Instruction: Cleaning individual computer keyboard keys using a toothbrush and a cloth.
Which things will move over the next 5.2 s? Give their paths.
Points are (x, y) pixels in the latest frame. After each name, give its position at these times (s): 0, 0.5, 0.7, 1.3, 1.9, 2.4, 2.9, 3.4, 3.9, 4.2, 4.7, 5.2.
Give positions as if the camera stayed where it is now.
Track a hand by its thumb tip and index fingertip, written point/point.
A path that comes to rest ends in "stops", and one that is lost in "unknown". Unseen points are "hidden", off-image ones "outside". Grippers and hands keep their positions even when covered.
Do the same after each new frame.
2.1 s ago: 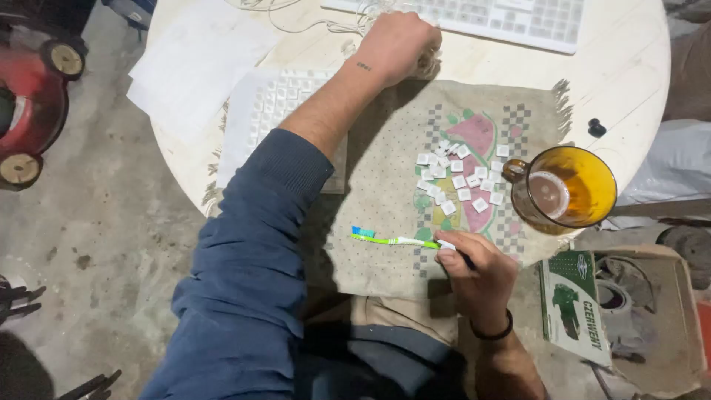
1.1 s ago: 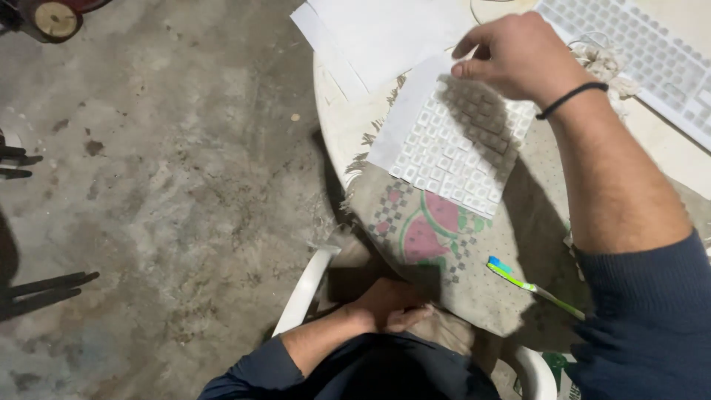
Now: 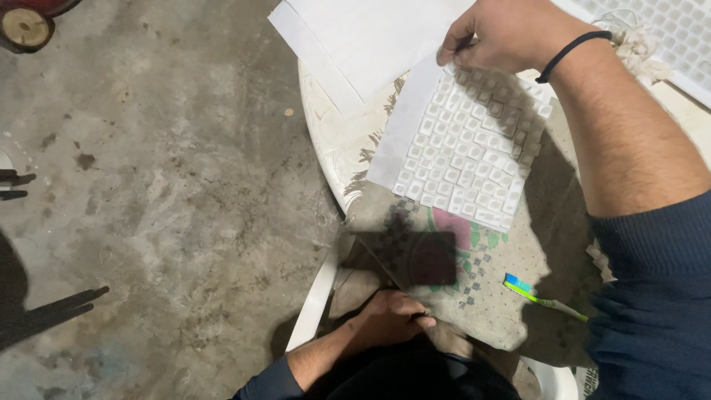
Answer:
green and white toothbrush: (548, 302) (548, 302) (548, 302) (548, 302) (548, 302) (548, 302) (548, 302) (548, 302) (548, 302) (548, 302) (548, 302) (572, 278)
pile of loose white keycaps: (644, 261) (644, 261) (644, 261) (644, 261) (644, 261) (639, 248) (665, 260) (703, 252) (700, 249) outside outside outside
left hand: (431, 328)/(425, 317) (428, 328)/(424, 315) (430, 329)/(425, 315) (443, 325)/(423, 312) (555, 317)/(596, 260) (649, 271)/(710, 209) (625, 289)/(676, 263) (608, 238)/(664, 231) (625, 188)/(679, 199) (632, 216)/(667, 212) (618, 252)/(634, 244) (608, 237)/(601, 232)
right hand: (461, 63)/(446, 52) (456, 61)/(442, 53) (457, 54)/(453, 39) outside outside/(512, 392) (482, 357)/(473, 334) (479, 343)/(473, 309) (478, 338)/(470, 310) (475, 339)/(469, 309) (472, 338)/(464, 314) (539, 395)/(516, 359) (604, 307)/(619, 288)

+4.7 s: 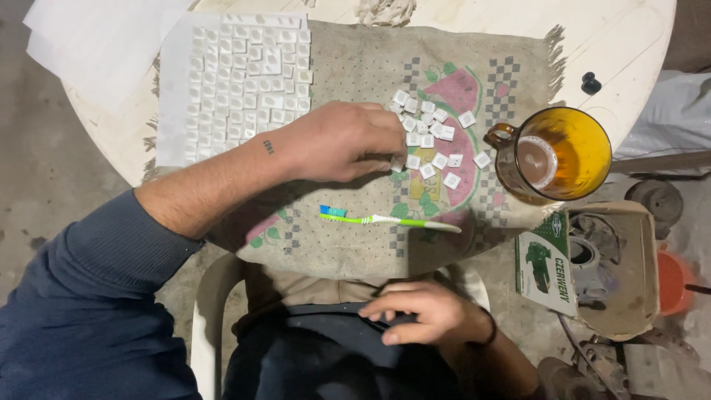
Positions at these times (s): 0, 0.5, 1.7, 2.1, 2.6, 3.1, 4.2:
green and white toothbrush: (389, 220) (398, 214) (603, 152) (577, 158) (489, 207) (421, 216) (417, 207)
white keycap: (398, 166) hidden (352, 223) (355, 209) (380, 199) (387, 200) (375, 196)
left hand: (388, 174)/(395, 161) (410, 161)/(407, 158) (345, 228)/(365, 213) (345, 214)/(363, 197) (369, 208)/(386, 184) (381, 208)/(394, 191) (370, 206)/(386, 181)
right hand: (387, 339)/(367, 311) (407, 232)/(409, 208) (653, 163)/(645, 137) (633, 174)/(616, 146) (514, 240)/(514, 217) (441, 247)/(437, 229) (428, 230)/(429, 220)

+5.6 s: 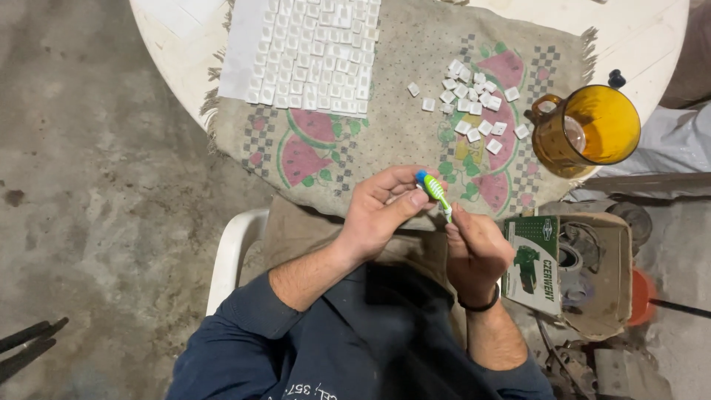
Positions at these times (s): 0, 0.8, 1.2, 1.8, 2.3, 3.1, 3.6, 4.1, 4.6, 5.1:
green and white toothbrush: (442, 201) (438, 204) (432, 211) (421, 227) (420, 231) (433, 223) (426, 225) (428, 224) (424, 220) (431, 217)
white keycap: (420, 187) (411, 185) (405, 185) (397, 202) (396, 208) (397, 210) (394, 220) (392, 212) (390, 200) (399, 208)
left hand: (418, 195)/(428, 174) (408, 198)/(414, 175) (402, 196)/(408, 178) (395, 212)/(404, 189) (390, 216)/(405, 198) (397, 222)/(397, 204) (398, 227)/(400, 217) (398, 223)/(401, 216) (401, 213)/(405, 198) (405, 216)/(411, 213)
right hand: (449, 219)/(456, 207) (445, 226)/(449, 208) (447, 230)/(445, 214) (439, 236)/(438, 228) (437, 241)/(439, 231) (448, 242)/(448, 228) (442, 240)/(445, 233) (447, 242)/(447, 230) (442, 239)/(442, 227) (443, 237)/(449, 223)

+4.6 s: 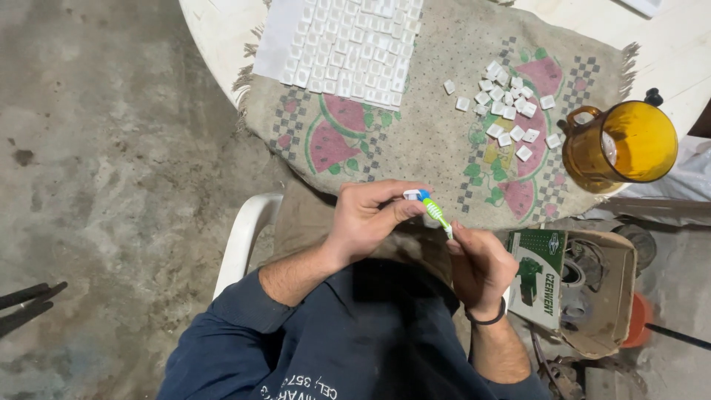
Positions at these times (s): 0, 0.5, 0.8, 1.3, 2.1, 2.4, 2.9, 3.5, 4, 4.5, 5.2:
green and white toothbrush: (440, 218) (447, 215) (445, 226) (458, 218) (452, 220) (451, 220) (454, 224) (452, 225) (454, 228) (458, 234) (450, 243)
white keycap: (411, 194) (420, 203) (411, 214) (402, 207) (408, 201) (409, 204) (414, 207) (415, 208) (416, 208) (413, 215) hidden
left hand: (421, 209)/(426, 194) (425, 211)/(430, 210) (419, 228)/(412, 219) (404, 222)/(398, 219) (408, 215)/(416, 201) (411, 213)/(422, 198) (422, 222)/(423, 212) (421, 229)/(414, 226) (416, 217)/(420, 207) (418, 229)/(416, 221) (422, 242)/(415, 231)
right hand: (455, 238)/(458, 226) (456, 237)/(465, 223) (469, 244)/(468, 227) (488, 233)/(486, 217) (477, 235)/(477, 218) (475, 240)/(481, 221) (482, 240)/(484, 225) (479, 241)/(481, 223) (491, 247)/(490, 232) (491, 256)/(496, 239) (481, 259)/(481, 245)

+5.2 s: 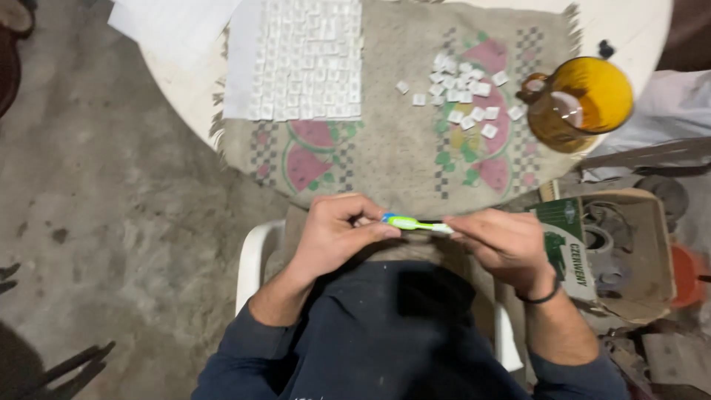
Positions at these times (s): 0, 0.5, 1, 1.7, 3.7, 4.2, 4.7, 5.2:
green and white toothbrush: (424, 226) (425, 233) (469, 234) (427, 233) (455, 170) stops
white keycap: hidden hidden (383, 222) (374, 228) (338, 232) (293, 249) (388, 260) (406, 252)
white paper towel sheet: (178, 20) hidden hidden hidden hidden (336, 194) (444, 290) (432, 291)
left hand: (393, 229)/(385, 220) (396, 240)/(389, 230) (389, 233)/(383, 225) (387, 234)/(380, 226) (336, 241)/(337, 228) (292, 264)/(298, 238) (387, 275)/(391, 256) (409, 265)/(412, 248)
right hand: (456, 235)/(450, 220) (447, 237)/(443, 220) (480, 232)/(481, 221) (466, 234)/(443, 223) unknown

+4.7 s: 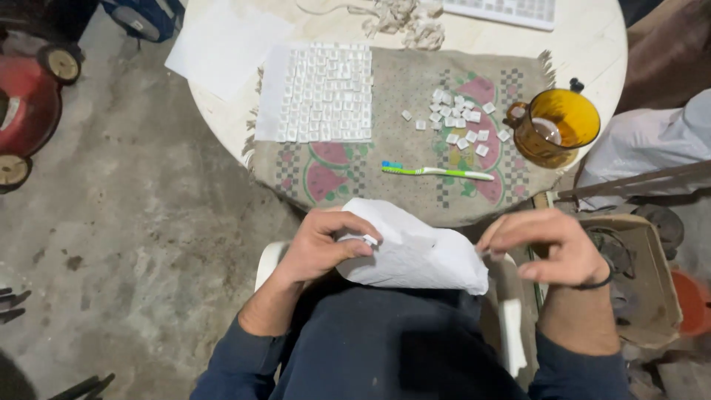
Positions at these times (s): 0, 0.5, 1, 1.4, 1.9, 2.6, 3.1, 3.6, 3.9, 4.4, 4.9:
white keycap: (370, 240) (386, 234) (392, 228) hidden hidden hidden hidden hidden hidden hidden hidden
white paper towel sheet: (413, 250) (405, 262) (408, 269) (405, 285) (421, 276) (400, 300) (412, 284) (419, 285) (424, 300) (418, 295) (408, 287)
left hand: (370, 252)/(373, 237) (389, 245)/(392, 231) (396, 236)/(394, 219) (402, 252)/(397, 227) (385, 257)/(392, 225) (394, 247)/(396, 239) (404, 238)/(406, 228) (408, 242)/(408, 232) (409, 250)/(412, 243) (406, 251)/(409, 243) (403, 254)/(410, 238)
right hand: (505, 268)/(487, 251) (420, 247)/(404, 227) (424, 238)/(403, 229) (411, 255)/(404, 240) (422, 239)/(411, 237) (405, 253)/(408, 233) (418, 248)/(419, 231) (427, 253)/(432, 226) (416, 263)/(429, 246) (419, 258)/(429, 243) (421, 253)/(427, 240)

